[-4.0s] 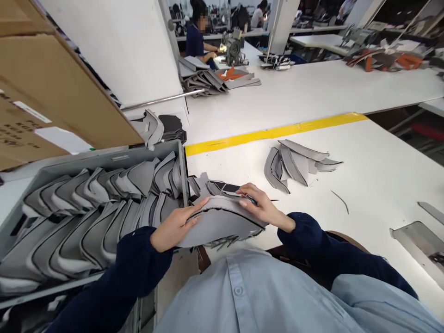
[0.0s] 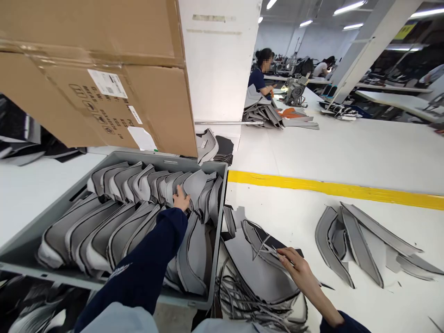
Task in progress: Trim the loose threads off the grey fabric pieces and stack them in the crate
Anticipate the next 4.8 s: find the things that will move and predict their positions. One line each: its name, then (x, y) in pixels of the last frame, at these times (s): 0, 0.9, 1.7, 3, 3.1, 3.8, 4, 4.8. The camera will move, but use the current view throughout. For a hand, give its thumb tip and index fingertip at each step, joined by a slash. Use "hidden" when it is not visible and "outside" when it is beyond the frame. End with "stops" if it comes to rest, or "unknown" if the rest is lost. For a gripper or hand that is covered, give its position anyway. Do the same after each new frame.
grey curved fabric piece: (266, 245) (270, 245) (323, 317) outside outside outside outside outside
small metal thread snips: (273, 253) (273, 255) (330, 280) outside outside outside outside outside
left hand: (191, 195)/(182, 189) (195, 192)/(192, 184) (274, 281)/(284, 256) (239, 313)/(244, 321) (241, 315)/(245, 323) outside outside outside
right hand: (280, 257)/(276, 254) (280, 269)/(275, 255) (327, 286)/(321, 289) outside/(283, 313) outside/(284, 313) outside/(271, 319) outside/(266, 327) outside

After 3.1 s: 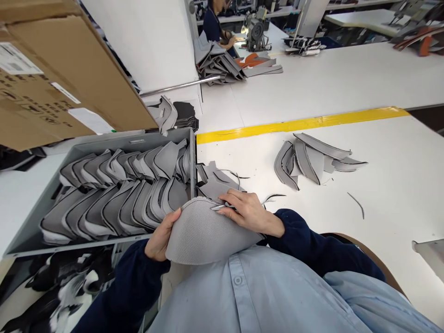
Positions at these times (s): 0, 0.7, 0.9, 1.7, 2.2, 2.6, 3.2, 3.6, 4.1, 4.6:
grey curved fabric piece: (208, 233) (197, 235) (190, 232) (182, 245) (182, 211) (159, 154) (167, 158) (167, 154) (168, 158) (168, 158)
grey curved fabric piece: (219, 183) (219, 183) (219, 183) (219, 183) (219, 183) (219, 183) (219, 183) (219, 183) (219, 175) (200, 210)
small metal thread snips: (218, 206) (201, 204) (193, 206) (186, 221) (192, 180) (222, 171) (225, 196) (242, 189) (235, 179) (224, 200)
left hand: (185, 207)/(193, 213) (179, 218)/(173, 237) (175, 221)/(190, 217) (181, 242)/(193, 228) (172, 197)/(182, 200) (164, 167)/(165, 167) (165, 160)/(161, 156) (171, 160)/(164, 155) (200, 199)/(202, 187) (202, 208)/(215, 182)
right hand: (219, 211)/(216, 200) (203, 209)/(202, 201) (197, 210)/(196, 205) (187, 228)/(188, 216) (193, 180)/(189, 177) (224, 173)/(223, 170) (221, 195)/(224, 199) (240, 186)/(241, 186) (231, 181)/(234, 186) (225, 197)/(219, 190)

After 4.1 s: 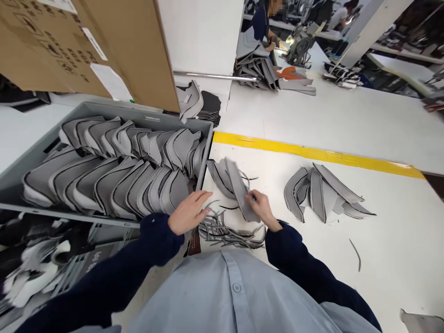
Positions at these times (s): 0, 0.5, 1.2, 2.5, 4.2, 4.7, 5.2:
grey curved fabric piece: (239, 190) (221, 229) (219, 264) (222, 264) (209, 237) (197, 175) (192, 147)
small metal thread snips: (248, 195) (241, 222) (242, 231) (233, 235) (210, 212) (234, 187) (243, 195)
left hand: (210, 208)/(214, 195) (214, 223)/(235, 197) (211, 231)/(200, 249) (216, 242)/(224, 231) (191, 234)/(219, 202) unknown
right hand: (244, 196)/(245, 201) (244, 220)/(239, 210) (243, 241)/(233, 219) (237, 244)/(232, 229) (219, 211)/(212, 205) (237, 187)/(232, 184) (242, 199)/(240, 193)

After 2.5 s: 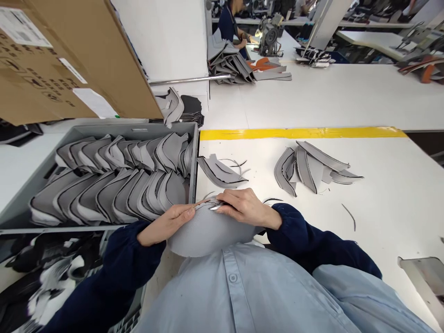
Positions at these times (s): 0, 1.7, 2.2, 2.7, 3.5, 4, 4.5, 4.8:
grey curved fabric piece: (210, 231) (202, 215) (188, 171) (180, 148) (179, 152) stops
grey curved fabric piece: (221, 172) (221, 172) (221, 172) (218, 173) (212, 206) (215, 214) (202, 230) (207, 229)
small metal thread snips: (216, 205) (193, 190) (221, 173) (234, 181) hidden hidden (216, 204) (214, 206)
left hand: (199, 210)/(212, 207) (181, 212)/(204, 185) unknown
right hand: (218, 210)/(216, 203) (199, 187)/(195, 185) (222, 173)/(219, 171) (233, 185)/(231, 181) (228, 193)/(218, 185) (223, 199)/(213, 200) (211, 205)/(208, 195) (215, 210)/(213, 198)

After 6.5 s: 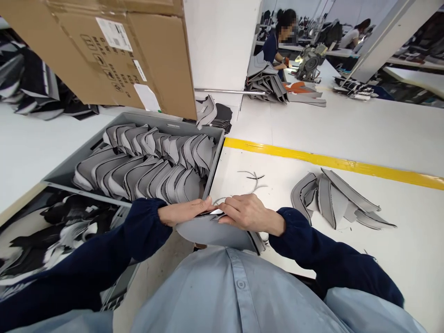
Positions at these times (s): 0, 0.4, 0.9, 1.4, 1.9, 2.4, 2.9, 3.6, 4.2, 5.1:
grey curved fabric piece: (219, 231) (220, 228) (202, 145) (203, 148) stops
grey curved fabric piece: (351, 191) (351, 191) (351, 191) (351, 191) (351, 191) (340, 190) (302, 215) (223, 231) (221, 237) (224, 238)
grey curved fabric piece: (375, 220) (375, 220) (375, 220) (375, 220) (375, 220) (377, 212) (326, 203) (279, 202) stops
grey curved fabric piece: (332, 202) (332, 202) (332, 202) (332, 202) (320, 190) (246, 174) stops
small bunch of grey fabric pieces: (304, 196) (304, 196) (304, 196) (304, 196) (297, 187) (227, 170) stops
small metal thread snips: (217, 212) (214, 202) (248, 182) (276, 203) hidden hidden hidden hidden (237, 210) (241, 213)
left hand: (219, 200)/(225, 217) (215, 179)/(226, 211) (197, 149)/(197, 145) unknown
right hand: (221, 220)/(224, 209) (217, 204)/(218, 202) (249, 184)/(247, 180) (272, 206)/(276, 202) (305, 190)/(309, 191) (349, 188)/(356, 183) (318, 196)/(318, 198) (249, 223)/(246, 209) (231, 218)/(232, 207) (243, 219)/(242, 208)

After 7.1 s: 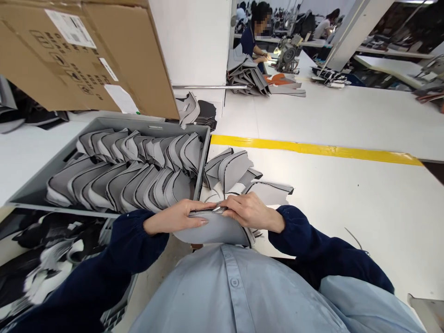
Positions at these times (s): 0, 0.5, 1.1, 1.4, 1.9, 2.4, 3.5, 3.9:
grey curved fabric piece: (214, 228) (213, 232) (165, 189) (91, 165) (98, 163) stops
grey curved fabric piece: (236, 169) (236, 169) (236, 169) (236, 169) (236, 169) (236, 165) (209, 232) (211, 236)
small metal thread snips: (220, 209) (208, 215) (228, 181) (232, 194) (249, 181) (223, 171) (227, 204) (222, 205)
left hand: (208, 222)/(220, 206) (203, 236)/(216, 218) (137, 187)/(148, 179) (49, 151)/(56, 149) (148, 181)/(151, 174) (205, 197)/(211, 189) (197, 204)/(184, 221) (198, 204)/(206, 212)
right hand: (221, 213)/(220, 206) (210, 216)/(208, 207) (229, 182)/(227, 176) (233, 195)/(233, 195) (244, 180)/(251, 193) (223, 170)/(230, 172) (218, 214)/(223, 201) (223, 209)/(222, 197)

